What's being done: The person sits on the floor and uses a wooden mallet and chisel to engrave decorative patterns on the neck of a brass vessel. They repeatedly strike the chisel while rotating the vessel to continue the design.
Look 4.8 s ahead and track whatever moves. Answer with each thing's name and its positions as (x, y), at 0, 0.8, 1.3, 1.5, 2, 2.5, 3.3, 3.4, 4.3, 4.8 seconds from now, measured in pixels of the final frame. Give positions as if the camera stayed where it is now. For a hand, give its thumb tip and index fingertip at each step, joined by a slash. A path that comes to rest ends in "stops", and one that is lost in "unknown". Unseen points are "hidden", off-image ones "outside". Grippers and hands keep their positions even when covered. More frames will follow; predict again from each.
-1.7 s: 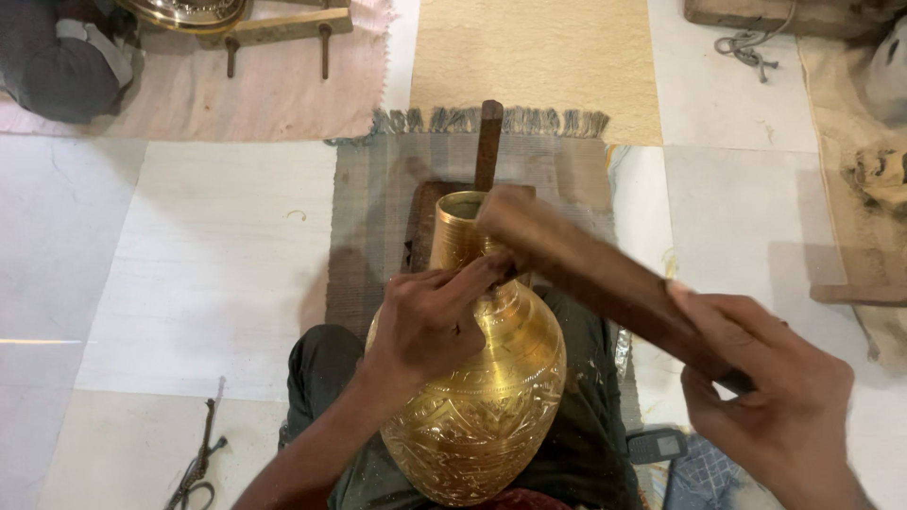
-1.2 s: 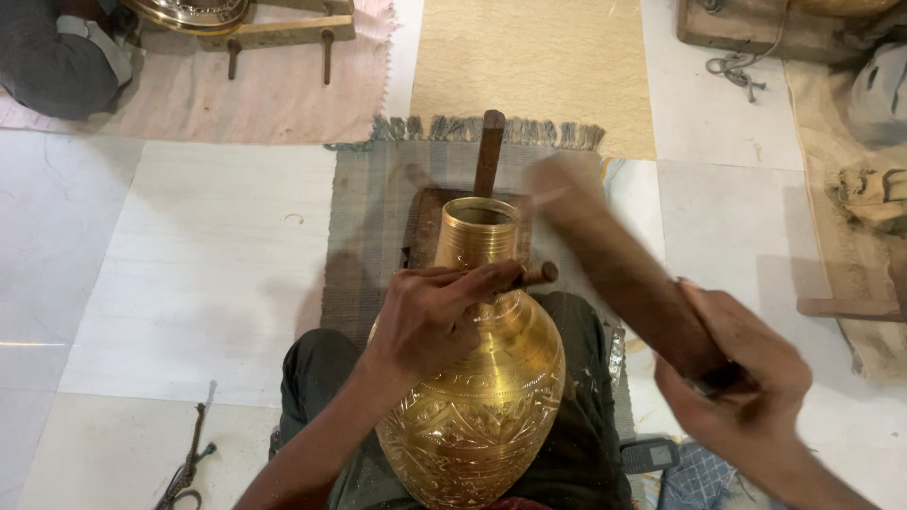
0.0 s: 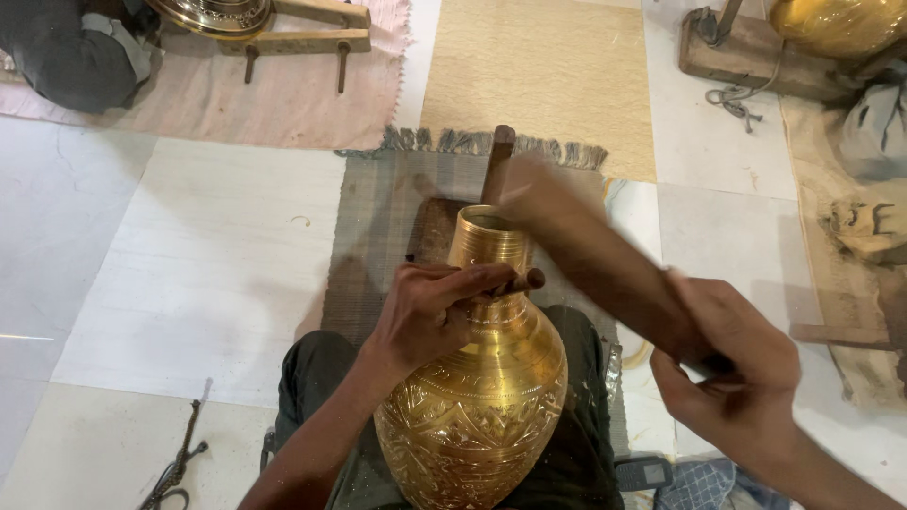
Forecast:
wooden mallet stick: (612, 269) (559, 271) (738, 240) (620, 389) (589, 365) (576, 282) (583, 206) (553, 264) (549, 325) (630, 292)
small metal chisel: (516, 285) (490, 286) (412, 231) (471, 265) (511, 271) (503, 287) (490, 286) (490, 287) (517, 298) (516, 290)
engraved brass vase: (473, 371) (472, 372) (469, 370) (473, 369) (472, 362) (478, 357) (480, 356) (483, 357) (492, 357) (493, 353)
left hand: (461, 288)/(503, 269) (459, 287)/(496, 267) (434, 257)/(427, 227) (479, 290)/(473, 250) (487, 294)/(510, 264) (465, 326)/(496, 265) (466, 333)/(479, 267) (473, 338)/(482, 267) (499, 363)/(513, 281) (477, 348)/(510, 271)
right hand: (656, 340)/(665, 267) (655, 334)/(653, 254) (652, 328)/(663, 314) (592, 407)/(592, 413) (576, 430)/(592, 413) (601, 354)/(609, 334) (633, 322)/(633, 311) (636, 324)/(638, 315) (568, 390)/(580, 378) (619, 360)/(625, 357)

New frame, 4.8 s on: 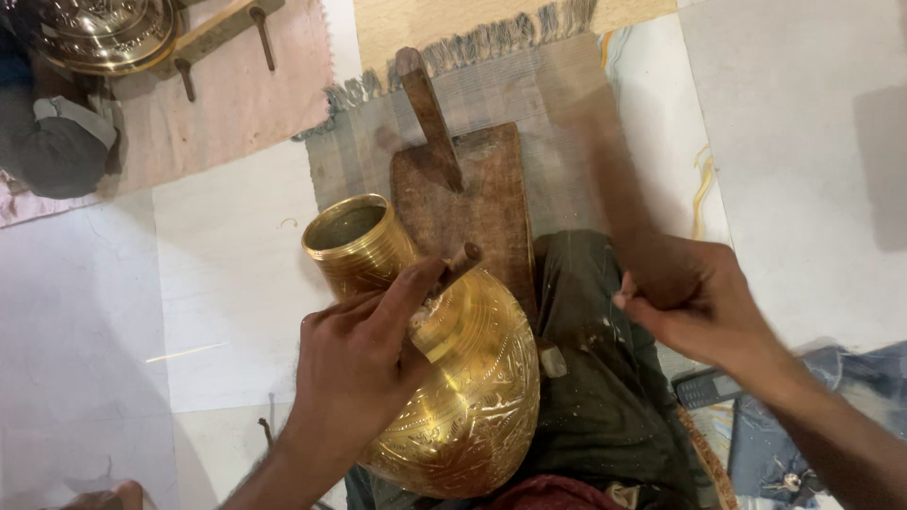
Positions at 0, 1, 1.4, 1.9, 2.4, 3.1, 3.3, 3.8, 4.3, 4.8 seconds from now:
wooden mallet stick: (626, 205) (725, 142) (565, 262) (577, 240) (613, 181) (631, 342) (643, 269) (492, 120) (371, 223) (473, 215)
small metal chisel: (451, 272) (435, 278) (431, 288) (442, 284) (428, 285) (402, 294) (391, 280) (396, 275) (398, 276) (432, 279)
engraved brass vase: (437, 354) (436, 354) (435, 354) (434, 356) (433, 358) (426, 360) (423, 367) (424, 373) stops
left hand: (427, 347)/(428, 258) (400, 350)/(408, 264) (399, 340)/(418, 266) (397, 346)/(418, 267) (390, 353)/(403, 275) (393, 330)/(378, 293) (395, 318)/(382, 281) (382, 313)/(368, 260) (382, 311)/(373, 261) (389, 319)/(409, 267)
right hand: (627, 295)/(635, 288) (634, 279)/(646, 264) (630, 296)/(631, 277) (656, 294)/(660, 255) (637, 293)/(638, 265) (593, 409)/(609, 391) (611, 379)/(630, 344) (586, 316)/(576, 265) (546, 324)/(524, 274) (576, 330)/(570, 281)

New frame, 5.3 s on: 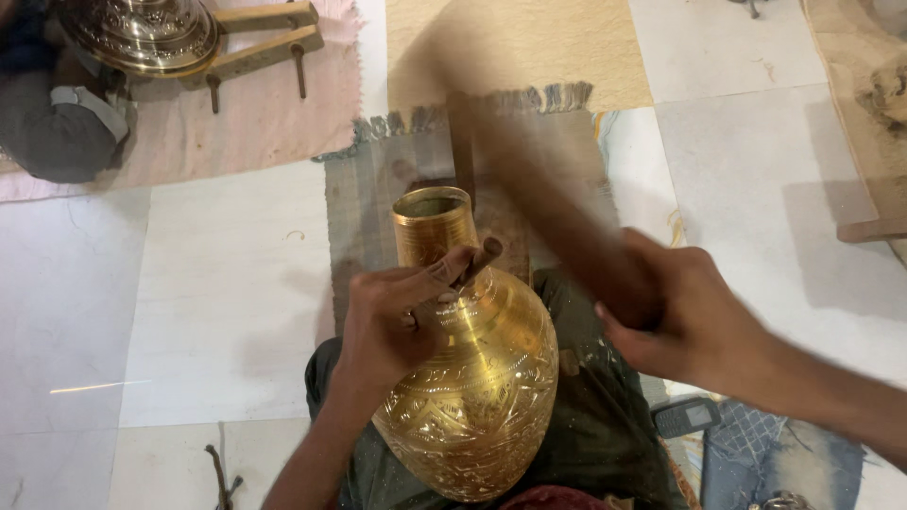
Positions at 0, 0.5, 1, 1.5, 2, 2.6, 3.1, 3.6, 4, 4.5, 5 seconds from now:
wooden mallet stick: (536, 181) (518, 175) (491, 223) (493, 203) (520, 197) (577, 208) (589, 131) (480, 185) (541, 166) (536, 168) (584, 147)
small metal chisel: (475, 266) (473, 268) (466, 269) (470, 266) (477, 275) (437, 266) (456, 259) (468, 259) (478, 261) (490, 256) (489, 260)
left hand: (423, 298)/(465, 255) (423, 305)/(462, 253) (430, 312)/(459, 253) (426, 308)/(457, 254) (429, 294)/(465, 266) (423, 269)/(436, 259) (432, 275)/(441, 247) (435, 282)/(453, 250) (447, 271)/(462, 249) (456, 278)/(471, 265) (461, 274)/(472, 249)
right hand: (600, 311)/(604, 273) (605, 315)/(605, 278) (609, 326)/(604, 285) (600, 305)/(599, 267) (602, 314)/(603, 277) (580, 332)/(596, 302) (612, 292)/(612, 258) (622, 304)/(607, 259) (625, 292)/(638, 262) (633, 287)/(634, 249) (648, 288)/(647, 245)

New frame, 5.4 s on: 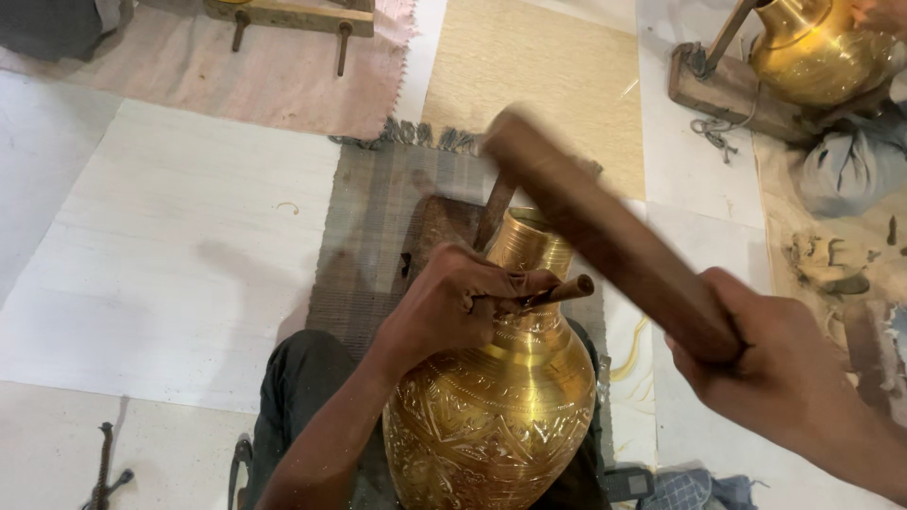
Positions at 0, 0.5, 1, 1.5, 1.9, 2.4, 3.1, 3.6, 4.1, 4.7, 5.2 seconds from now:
wooden mallet stick: (614, 235) (722, 207) (589, 258) (630, 187) (577, 230) (592, 185) (736, 150) (741, 189) (723, 175) (609, 237) (593, 241)
small metal chisel: (558, 293) (552, 289) (539, 295) (526, 261) (518, 278) (549, 279) (547, 282) (562, 290) (559, 288) (546, 281) (535, 284)
engraved brass vase: (495, 377) (487, 372) (476, 376) (463, 367) (455, 363) (446, 359) (424, 353) (418, 354) (429, 362) (415, 352) (422, 355)
left hand: (499, 295)/(532, 288) (519, 309)/(542, 272) (510, 299)/(535, 276) (502, 273)/(518, 268) (500, 275)/(521, 268) (498, 278)/(532, 266) (510, 290)/(533, 272) (506, 304)/(541, 282) (521, 292)/(539, 275) (515, 294)/(525, 269) (514, 291)/(511, 266)
right hand: (679, 352)/(687, 321) (688, 342)/(706, 315) (668, 337)/(693, 317) (658, 338)/(674, 294) (673, 293)/(682, 260) (663, 313)/(678, 276) (714, 320)/(717, 292) (718, 346)/(710, 303) (718, 350)/(719, 300) (715, 341)/(722, 303) (687, 328)/(682, 283)

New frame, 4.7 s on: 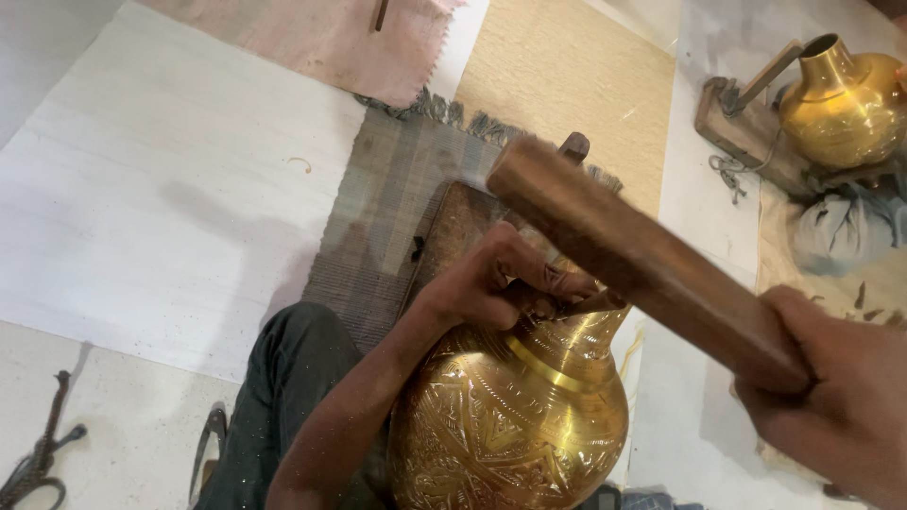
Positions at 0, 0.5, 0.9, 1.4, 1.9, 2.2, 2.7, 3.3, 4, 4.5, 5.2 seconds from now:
wooden mallet stick: (649, 265) (638, 267) (768, 187) (620, 278) (664, 389) (587, 435) (552, 429) (535, 429) (556, 426) (579, 415) (669, 367)
small metal chisel: (592, 303) (575, 302) (578, 297) (564, 304) (363, 244) (242, 335) (328, 220) (438, 215) (557, 236) (591, 283) (592, 292)
engraved brass vase: (517, 385) (514, 385) (513, 387) (509, 383) (512, 376) (500, 378) (502, 386) (523, 405) (525, 401) (527, 398) (519, 391)
left hand: (555, 309)/(573, 286) (549, 304)/(554, 279) (559, 301)/(573, 286) (539, 305)/(545, 267) (370, 264)/(375, 258) (262, 358)/(243, 340) (348, 247)/(349, 227) (453, 221)/(449, 197) (551, 265)/(575, 230) (535, 296)/(594, 268) (523, 317)/(598, 278)
right hand: (743, 390)/(756, 353) (724, 375)/(727, 329) (728, 345)/(737, 305) (724, 373)/(733, 332) (597, 422)/(607, 424) (526, 468)/(537, 464) (499, 465)/(510, 454) (490, 440)/(500, 420) (513, 473)/(529, 445) (558, 479)/(584, 435) (680, 455)/(717, 393)

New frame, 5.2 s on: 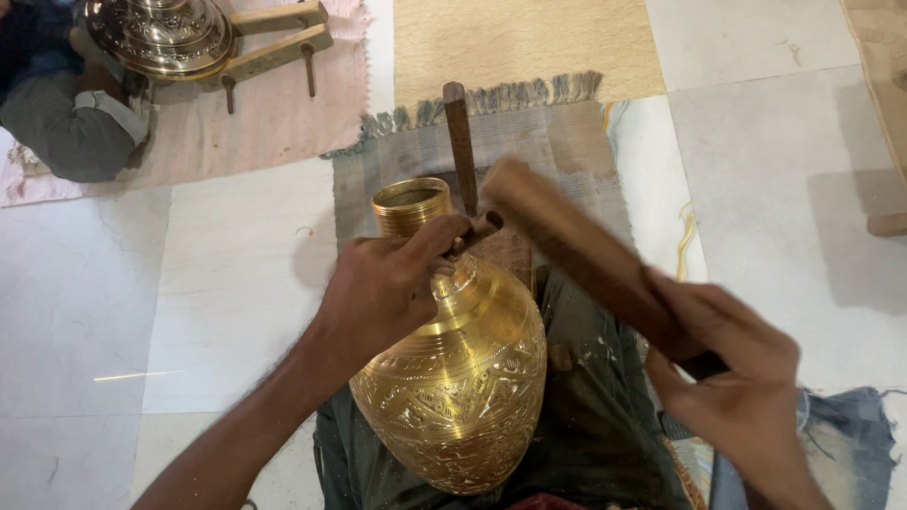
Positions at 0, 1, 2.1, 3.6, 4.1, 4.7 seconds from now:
wooden mallet stick: (602, 265) (618, 270) (610, 299) (621, 314) (674, 298) (638, 311)
small metal chisel: (475, 234) (482, 238) (482, 244) (498, 248) stops
left hand: (428, 284)/(460, 221) (432, 277)/(470, 225) (432, 277)/(472, 226) (468, 260)/(520, 227) (467, 255)/(515, 232) (458, 248)/(516, 227)
right hand: (652, 349)/(662, 269) (635, 353)/(652, 280) (631, 373)/(647, 301) (645, 383)/(673, 322) (642, 381)/(673, 313) (640, 379)/(663, 318)

